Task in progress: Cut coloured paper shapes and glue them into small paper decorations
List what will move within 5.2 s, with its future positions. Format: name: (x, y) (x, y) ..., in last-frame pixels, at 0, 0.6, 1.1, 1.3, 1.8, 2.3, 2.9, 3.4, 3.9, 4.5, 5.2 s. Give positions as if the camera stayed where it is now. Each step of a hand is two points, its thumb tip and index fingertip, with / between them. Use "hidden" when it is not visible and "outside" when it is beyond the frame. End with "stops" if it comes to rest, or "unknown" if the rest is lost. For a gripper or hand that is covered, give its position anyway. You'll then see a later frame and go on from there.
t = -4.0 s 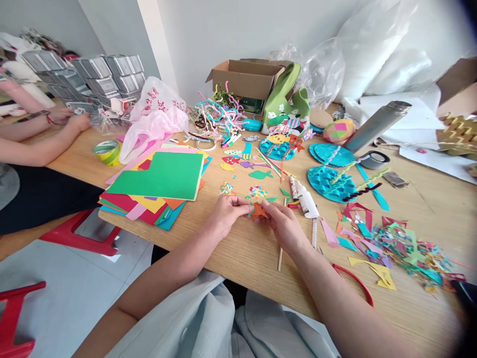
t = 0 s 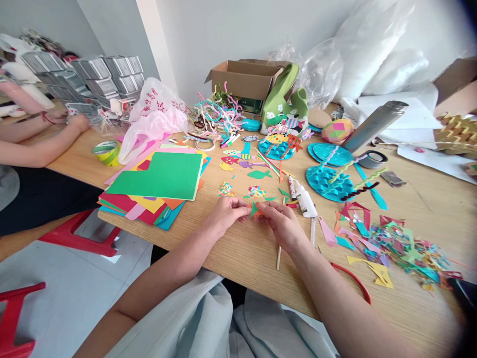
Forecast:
orange paper fish: (257, 208) (257, 206) (257, 209) (257, 209) (257, 208) (255, 215) (258, 218) (249, 215) (248, 213) (248, 216) (254, 219)
right hand: (257, 205)/(256, 211) (261, 202)/(260, 209) (260, 200)/(257, 211) (266, 197)/(256, 209) (264, 198)/(257, 210) (253, 209)/(256, 215) stops

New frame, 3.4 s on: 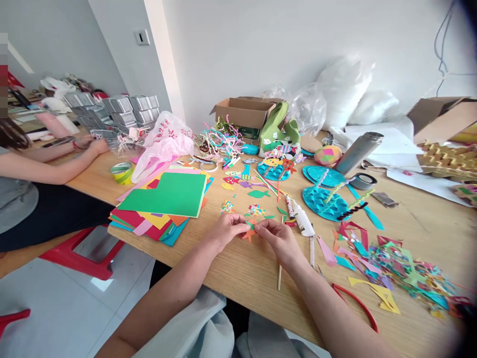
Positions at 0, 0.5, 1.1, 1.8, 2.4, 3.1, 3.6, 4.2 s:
orange paper fish: (250, 232) (249, 230) (249, 233) (255, 236) (254, 237) (255, 239) (256, 241) (251, 250)
small green paper triangle: (251, 227) (252, 226) (251, 229) (253, 232) hidden hidden (254, 237) (248, 247)
left hand: (254, 228)/(249, 231) (255, 226)/(250, 230) (252, 229)/(250, 231) (257, 236)/(252, 235) (259, 235)/(255, 236) (259, 236)/(255, 239) (261, 238)/(254, 242) (243, 251)/(241, 237)
right hand: (253, 226)/(255, 233) (255, 224)/(256, 231) (253, 226)/(257, 234) (254, 225)/(257, 234) (253, 227)/(257, 234) (252, 226)/(258, 235) (287, 207)/(282, 220) (309, 207)/(296, 215)

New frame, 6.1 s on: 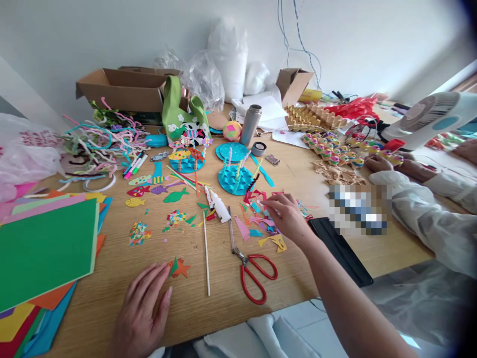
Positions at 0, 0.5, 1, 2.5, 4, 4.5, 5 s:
blue paper scrap: hidden hidden hidden (291, 223) (160, 281) (175, 275) (184, 275)
left hand: (167, 290)/(172, 269) (168, 291)/(174, 273) (167, 291)/(173, 272) (165, 292)/(171, 275) (149, 298)/(154, 307) (156, 295)/(160, 275) (174, 297)/(183, 270)
right hand: (269, 207)/(260, 205) (294, 233)/(282, 227) (307, 225)/(304, 227) (288, 216)/(293, 220) (155, 295)/(170, 285) (172, 272)/(184, 268) (181, 270)/(188, 271)

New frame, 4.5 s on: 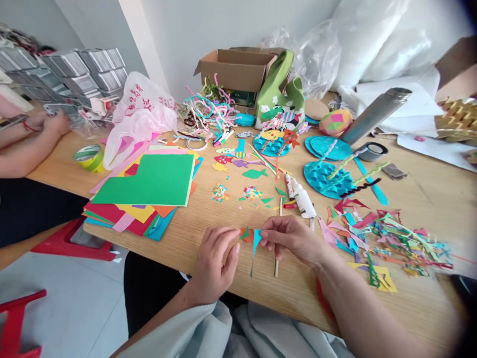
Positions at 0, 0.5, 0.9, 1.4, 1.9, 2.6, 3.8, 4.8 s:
left hand: (236, 246)/(243, 232) (242, 258)/(254, 240) stops

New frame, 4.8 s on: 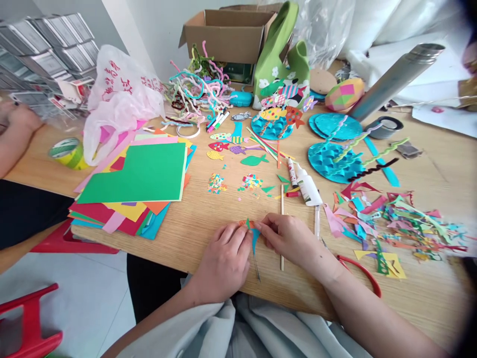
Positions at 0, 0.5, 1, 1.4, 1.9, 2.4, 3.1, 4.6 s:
blue paper scrap: (255, 237) (254, 237) (268, 226) (261, 244) (257, 248) (248, 235) (248, 242) (268, 257)
red-handled scissors: (349, 268) (349, 268) (349, 268) (349, 268) (349, 268) (338, 272) (350, 333) (293, 312)
left hand: (245, 253)/(254, 234) (241, 253)/(255, 233) (239, 251)/(254, 238) (232, 242)/(239, 238) (255, 248)/(252, 251) (246, 241)/(242, 239) (246, 246)/(244, 245) (268, 262)/(268, 261)
right hand: (257, 222)/(264, 237) (259, 226)/(262, 235) (270, 217)/(279, 224) (260, 239)/(271, 239) (269, 230)/(274, 237) (346, 285)/(341, 280) (342, 343)/(333, 319) (269, 310)/(284, 317)

